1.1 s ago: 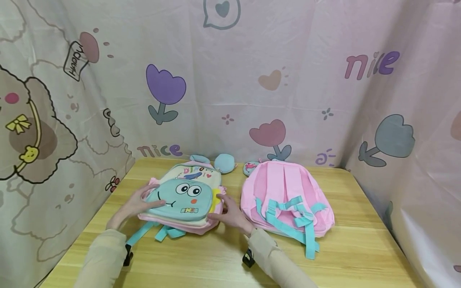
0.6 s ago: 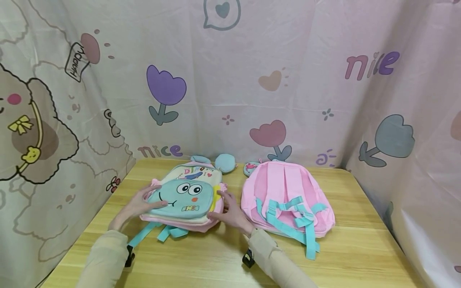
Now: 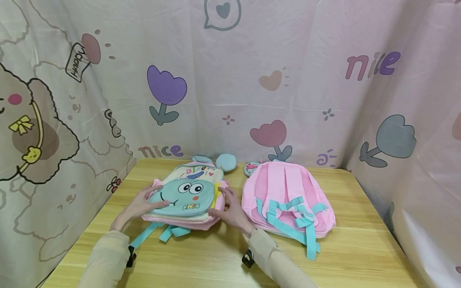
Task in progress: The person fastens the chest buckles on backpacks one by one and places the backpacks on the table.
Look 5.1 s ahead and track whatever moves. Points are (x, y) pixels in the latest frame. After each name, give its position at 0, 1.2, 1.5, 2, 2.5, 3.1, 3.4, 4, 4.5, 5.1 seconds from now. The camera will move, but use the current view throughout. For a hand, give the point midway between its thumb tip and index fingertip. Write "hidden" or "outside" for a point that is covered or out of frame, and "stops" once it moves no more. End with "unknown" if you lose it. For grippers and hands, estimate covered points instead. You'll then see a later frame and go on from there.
pink backpack with teal dinosaur face and straps: (187, 194) (191, 190) (193, 190) (195, 189) (198, 187) (199, 185) (199, 183) (200, 178) (197, 175) (195, 175)
left hand: (158, 196) (166, 192) (172, 191) (176, 189) (187, 181) (194, 162) (195, 157) (197, 144) (192, 135) (187, 138)
right hand: (208, 200) (213, 186) (214, 183) (216, 177) (215, 171) (213, 161) (213, 157) (212, 148) (205, 140) (201, 141)

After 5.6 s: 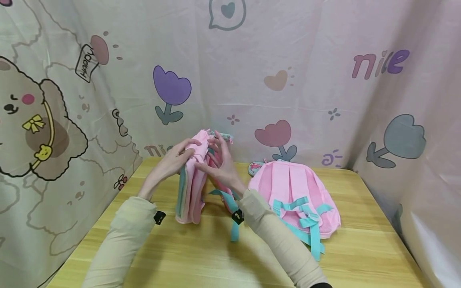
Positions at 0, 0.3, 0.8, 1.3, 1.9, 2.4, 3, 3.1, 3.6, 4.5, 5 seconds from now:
pink backpack with teal dinosaur face and straps: (197, 176) (195, 176) (192, 178) (191, 177) (193, 174) (186, 175) (183, 176) (184, 176) (187, 179) (193, 186) (196, 188)
left hand: (191, 146) (188, 149) (177, 152) (175, 150) (167, 149) (167, 146) (154, 149) (153, 151) (151, 160) (154, 178) (157, 187)
right hand: (201, 146) (204, 152) (207, 165) (209, 171) (214, 172) (205, 184) (207, 192) (208, 194) (212, 197) stops

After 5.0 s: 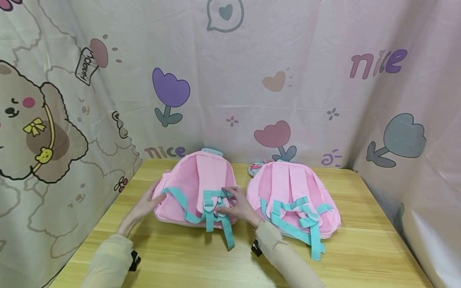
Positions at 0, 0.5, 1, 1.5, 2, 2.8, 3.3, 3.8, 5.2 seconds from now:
pink backpack with teal dinosaur face and straps: (196, 189) (198, 191) (203, 193) (203, 196) stops
left hand: (157, 188) (157, 194) (163, 195) (160, 199) (182, 188) (201, 199) (203, 203) (191, 203) (193, 202)
right hand: (214, 201) (213, 201) (216, 199) (214, 198) (214, 198) (219, 192) (223, 190) (222, 192) (207, 206)

